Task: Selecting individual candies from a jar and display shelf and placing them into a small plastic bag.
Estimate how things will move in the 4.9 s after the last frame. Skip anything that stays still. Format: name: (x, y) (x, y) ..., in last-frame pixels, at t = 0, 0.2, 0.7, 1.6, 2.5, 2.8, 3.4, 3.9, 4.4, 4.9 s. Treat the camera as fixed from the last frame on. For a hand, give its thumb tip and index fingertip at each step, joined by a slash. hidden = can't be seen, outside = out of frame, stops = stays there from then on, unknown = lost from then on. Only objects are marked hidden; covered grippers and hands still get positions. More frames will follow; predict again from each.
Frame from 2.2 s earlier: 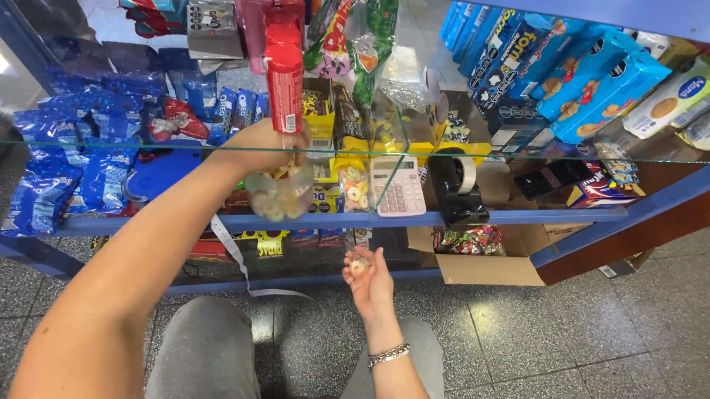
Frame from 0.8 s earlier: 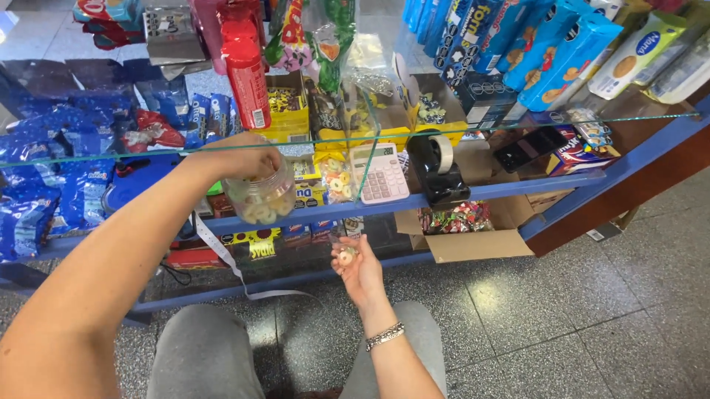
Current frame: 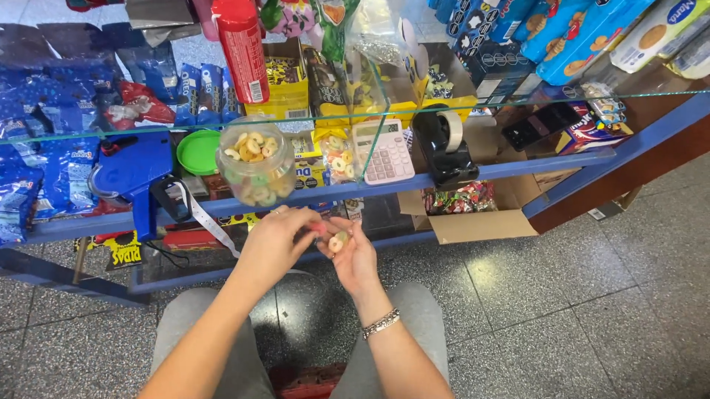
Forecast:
green ring candy: hidden hidden hidden (259, 158) (346, 245) (353, 242) (348, 239) stops
left hand: (315, 235)/(321, 225) (327, 239)/(330, 230) (280, 193)/(293, 182) (244, 155)/(261, 162) (329, 253)/(338, 257) (337, 254)/(349, 254) (256, 155)/(269, 162) (267, 155)/(268, 154) (251, 163)/(257, 166) (257, 158)/(263, 161)
right hand: (358, 219)/(333, 219) (357, 221)/(334, 220) (361, 227)/(334, 227) (364, 221)/(336, 222) (354, 224)/(343, 235) (359, 226)/(349, 235) (358, 224)/(339, 227) stops

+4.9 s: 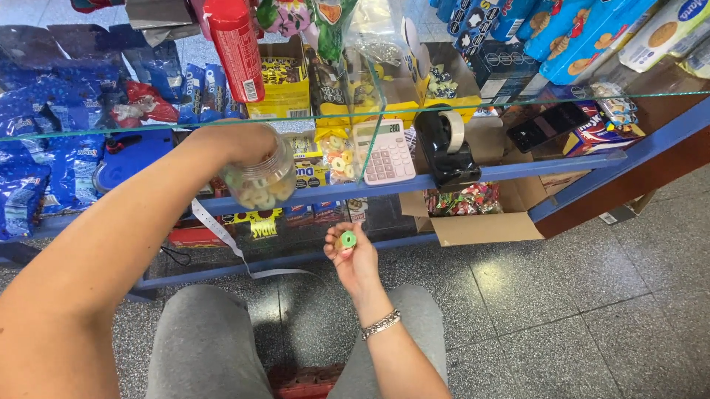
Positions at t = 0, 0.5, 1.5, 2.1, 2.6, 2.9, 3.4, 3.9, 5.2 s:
small clear plastic bag of candies: (345, 242) (343, 241) (341, 246) (340, 245) (331, 241) (305, 251) (315, 253) (320, 243) (321, 259)
red gummy candy: hidden hidden hidden hidden (326, 250) (301, 256) (316, 258) (313, 245) hidden
green ring candy: (348, 238) (346, 239) hidden (346, 242) (334, 236) hidden hidden hidden hidden
orange ring candy: hidden (258, 154) (342, 236) (334, 246) hidden hidden hidden hidden (317, 259)
left hand: (258, 158)/(264, 161) (252, 156)/(257, 153) (344, 240)/(337, 235) (354, 268)/(351, 235) (326, 238)/(327, 236) (309, 246)/(310, 243) (327, 273)/(311, 226) (331, 265)/(323, 237) (310, 246)/(316, 247)
right hand: (359, 222)/(340, 225) (362, 224)/(341, 226) (358, 228)/(340, 233) (359, 228)/(341, 233) (361, 228)/(333, 227) (313, 241)/(312, 233) (332, 239)/(331, 238) (344, 238)/(335, 237) (339, 239)/(330, 240)

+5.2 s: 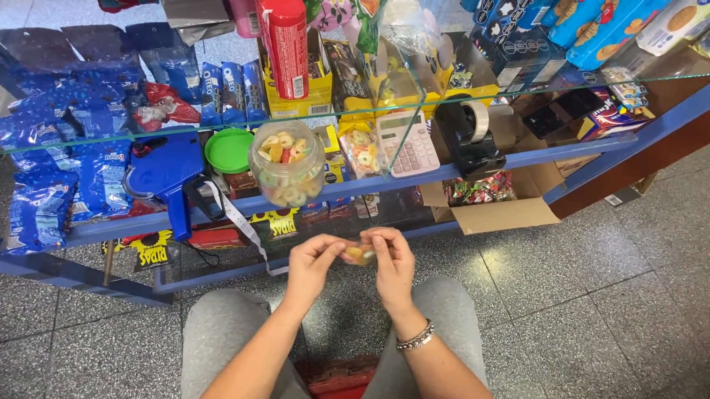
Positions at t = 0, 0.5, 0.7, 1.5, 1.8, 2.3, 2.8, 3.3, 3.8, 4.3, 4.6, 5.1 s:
small clear plastic bag of candies: (358, 254) (350, 251) (350, 252) (344, 256) (333, 254) (350, 253) (347, 250) (349, 255) stops
orange ring candy: (355, 254) (348, 246) (349, 246) (347, 253) (335, 251) (349, 248) (346, 243) (349, 246) (348, 248) hidden hidden hidden
left hand: (346, 241)/(351, 242) (349, 250)/(342, 223) (345, 244)/(347, 235) (339, 240)/(341, 235) (327, 231)/(336, 229) (340, 238)/(347, 230) (336, 237)/(342, 231) (341, 243)/(345, 240) (337, 245)/(341, 245) (333, 249)/(338, 258) (316, 228)/(334, 226) (347, 245)/(352, 240)
right hand: (376, 233)/(367, 234) (358, 239)/(356, 241) (358, 240)/(357, 237) (354, 245)/(356, 244) (348, 249)/(353, 225) (358, 240)/(358, 237) (364, 237)/(363, 233) (367, 239)/(364, 235) (369, 242)/(362, 241) (372, 240)/(363, 246) (374, 237)/(365, 245) (369, 240)/(361, 249)

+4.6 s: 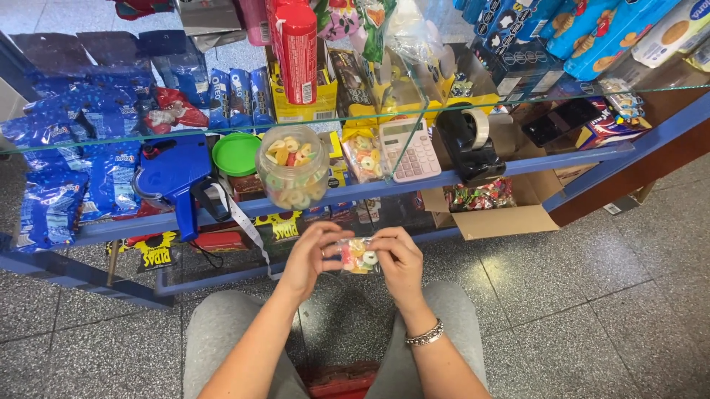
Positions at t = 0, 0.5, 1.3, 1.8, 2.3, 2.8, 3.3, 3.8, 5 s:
small clear plastic bag of candies: (359, 255) (355, 257) (338, 238) (346, 233) (350, 233) (355, 235) (355, 235) (343, 228) (343, 229)
piece of clear tape: hidden hidden hidden hidden hidden (488, 165) (488, 167) (420, 214) (354, 214)
left hand: (321, 229)/(338, 228) (351, 247)/(355, 242) (330, 234)/(330, 227) (339, 229)/(344, 223) (343, 227)/(345, 219) (348, 230)/(349, 223) (347, 230)/(349, 224) (335, 225)/(336, 219) (338, 229)/(339, 221)
right hand: (377, 240)/(369, 247) (372, 242)/(365, 251) (441, 212)/(442, 204) (491, 149)/(488, 160) (499, 159)/(499, 167) (492, 167)/(495, 175) (492, 169)/(497, 176) (426, 217)/(423, 211) (347, 226)/(361, 205)

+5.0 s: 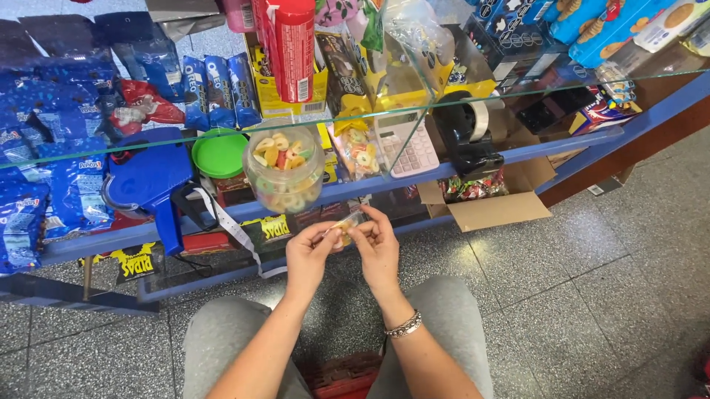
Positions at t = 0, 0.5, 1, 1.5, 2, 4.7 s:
small clear plastic bag of candies: (344, 233) (337, 234) (339, 238) (357, 209) (362, 155) (362, 155)
left hand: (337, 231)/(338, 223) (341, 230)/(340, 228) (337, 232)/(336, 232) (330, 224)/(332, 215) (336, 229)/(340, 231) (343, 235)/(336, 268)
right hand: (348, 228)/(361, 205) (342, 236)/(350, 217) (337, 251)/(338, 235) (360, 215)/(363, 205) (351, 216)/(343, 189) unknown

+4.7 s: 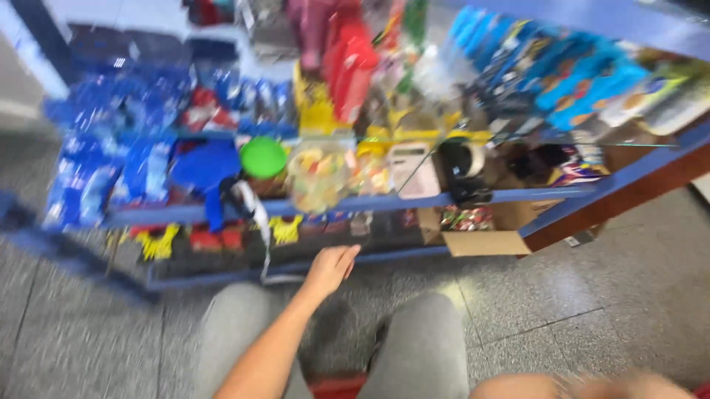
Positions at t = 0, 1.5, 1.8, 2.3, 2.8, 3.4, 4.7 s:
empty clear plastic bag: hidden (428, 69) (429, 69) (402, 219) (370, 242) (367, 243) (364, 248)
left hand: (357, 244)/(347, 273) (366, 242)/(357, 263) (367, 245)/(357, 264) (357, 235)/(369, 233) (356, 237)/(362, 234) (357, 243)/(358, 241) (357, 248)/(358, 239)

